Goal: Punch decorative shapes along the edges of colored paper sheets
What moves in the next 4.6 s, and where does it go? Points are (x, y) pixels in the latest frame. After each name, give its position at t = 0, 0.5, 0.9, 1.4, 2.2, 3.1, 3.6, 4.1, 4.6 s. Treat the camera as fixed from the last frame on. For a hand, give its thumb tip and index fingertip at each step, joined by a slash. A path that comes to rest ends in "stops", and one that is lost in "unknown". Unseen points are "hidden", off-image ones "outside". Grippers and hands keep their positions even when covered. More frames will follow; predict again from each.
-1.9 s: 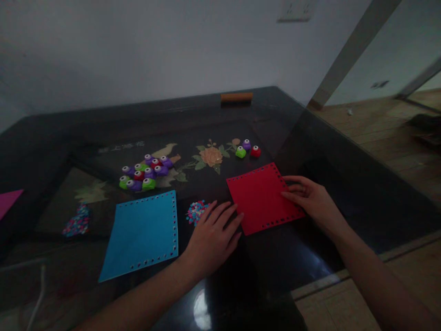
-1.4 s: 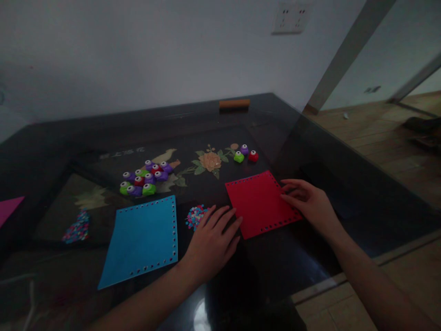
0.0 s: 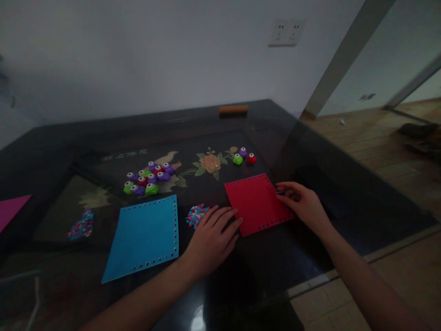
bright blue paper sheet: (145, 235) (145, 235) (145, 235) (145, 235) (145, 235) (145, 233) (136, 233) (138, 210) (145, 188)
left hand: (235, 234)/(243, 222) (182, 216)/(192, 206) (127, 203)/(134, 197) (133, 211)/(140, 202) (144, 222)/(143, 202) (138, 217)/(137, 204) (125, 205)/(124, 201) (118, 202)/(128, 199) (138, 212)/(144, 233)
right hand: (276, 195)/(277, 187) (278, 193)/(277, 186) (278, 190)/(277, 185) (235, 190)/(231, 184) (171, 211)/(171, 193) (172, 211)/(169, 202) (163, 208)/(172, 204) (167, 186)/(178, 184) (175, 168)/(184, 169)

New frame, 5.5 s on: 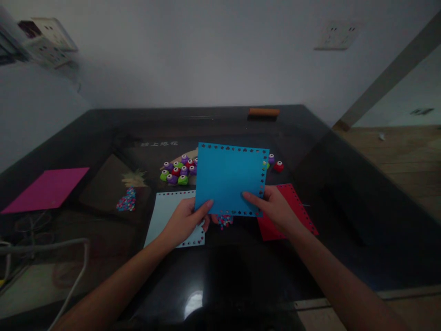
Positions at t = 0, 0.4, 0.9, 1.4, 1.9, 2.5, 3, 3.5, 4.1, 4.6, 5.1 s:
bright blue paper sheet: (230, 180) (230, 188) (231, 190) (233, 190) (236, 186) (237, 184) (237, 184) (236, 184) (236, 185) (242, 178) (247, 174)
green craft punch: (183, 180) (183, 180) (183, 180) (183, 180) (183, 180) (183, 180) (183, 180) (183, 180) (184, 182) (195, 181) (218, 210)
left hand: (214, 202)/(214, 221) (212, 207)/(212, 225) (212, 209)/(213, 226) (211, 205)/(211, 220) (188, 185)/(193, 188) (163, 167)/(166, 165) (181, 170)/(183, 168) (181, 181)/(182, 176) (185, 183)/(184, 179) (198, 186)/(198, 179) (228, 216)/(227, 208)
right hand: (242, 194)/(240, 195) (239, 201)/(238, 203) (238, 204)/(235, 203) (239, 202)/(237, 200) (241, 199)/(239, 196) (242, 198)/(240, 197) (243, 196)/(243, 200) (243, 197)/(242, 200) (243, 197)/(242, 199) (246, 195)/(243, 191) (250, 190)/(248, 188)

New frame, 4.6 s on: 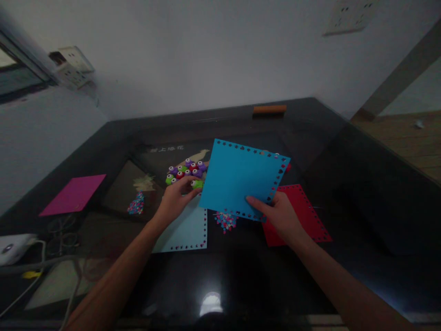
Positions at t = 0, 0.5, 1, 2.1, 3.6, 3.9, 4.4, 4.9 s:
bright blue paper sheet: (243, 180) (248, 176) (252, 175) (245, 180) (243, 183) stops
green craft punch: (197, 185) (219, 214) (218, 211) (214, 211) (212, 207) stops
left hand: (200, 189)/(200, 183) (229, 221)/(229, 212) (223, 215)/(224, 207) (222, 217)/(220, 210) (217, 209)/(217, 208) stops
right hand: (246, 199)/(244, 194) (250, 194)/(249, 191) (250, 195)/(248, 190) (245, 202)/(243, 203) (241, 205)/(242, 195) (241, 205)/(241, 198) (242, 207)/(241, 196) (241, 206)/(241, 199)

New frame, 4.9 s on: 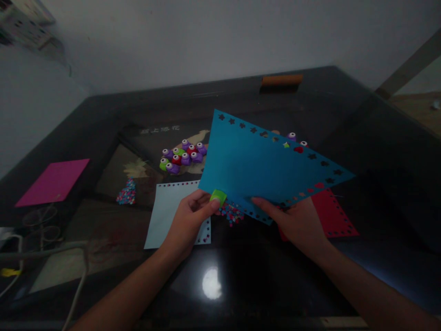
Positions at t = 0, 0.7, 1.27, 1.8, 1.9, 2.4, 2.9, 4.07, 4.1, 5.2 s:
right hand: (254, 196)/(252, 188) (254, 197)/(254, 175) (254, 197)/(256, 173) (255, 198)/(255, 175) (255, 198)/(255, 175) (254, 198)/(255, 175) (254, 199)/(254, 179) (253, 199)/(253, 188) (253, 200)/(254, 187) (260, 191)/(260, 179)

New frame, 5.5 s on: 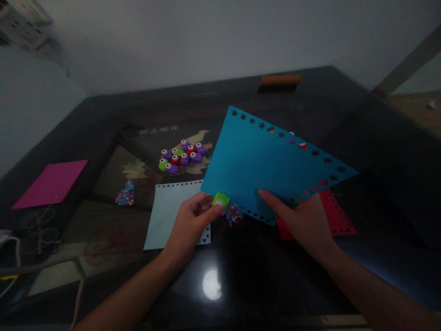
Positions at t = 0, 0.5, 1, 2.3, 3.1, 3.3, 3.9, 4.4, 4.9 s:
bright blue paper sheet: (265, 165) (279, 155) (280, 151) (268, 162) (348, 171) (358, 168) (376, 160) (372, 162) (372, 163)
green craft punch: (220, 200) (222, 201) (225, 209) (215, 196) (225, 196) (237, 187) (268, 136) hidden hidden
left hand: (224, 203)/(226, 195) (229, 208)/(227, 197) (230, 220)/(233, 199) (223, 202)/(223, 189) (230, 201)/(232, 189) (240, 194)/(243, 180) (273, 138)/(272, 132) unknown
right hand: (260, 189)/(260, 174) (269, 181)/(268, 174) (270, 180)/(268, 178) (282, 165)/(277, 163) (371, 170)/(365, 167) (379, 169)/(371, 166) (398, 166)/(386, 162) (405, 166)/(385, 163) (404, 165)/(384, 163)

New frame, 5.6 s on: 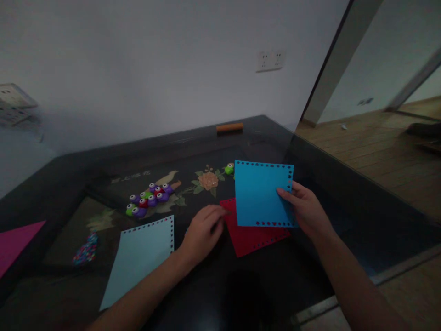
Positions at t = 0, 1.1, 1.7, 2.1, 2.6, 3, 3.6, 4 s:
bright blue paper sheet: (265, 195) (254, 217) stops
left hand: (221, 218)/(231, 214) (229, 238)/(233, 223) stops
right hand: (276, 189)/(275, 183) (260, 207)/(261, 195) (260, 208)/(260, 196) (260, 209)/(260, 196) (260, 209)/(261, 195) (260, 209)/(260, 195) (265, 203)/(265, 190) (267, 206)/(263, 194)

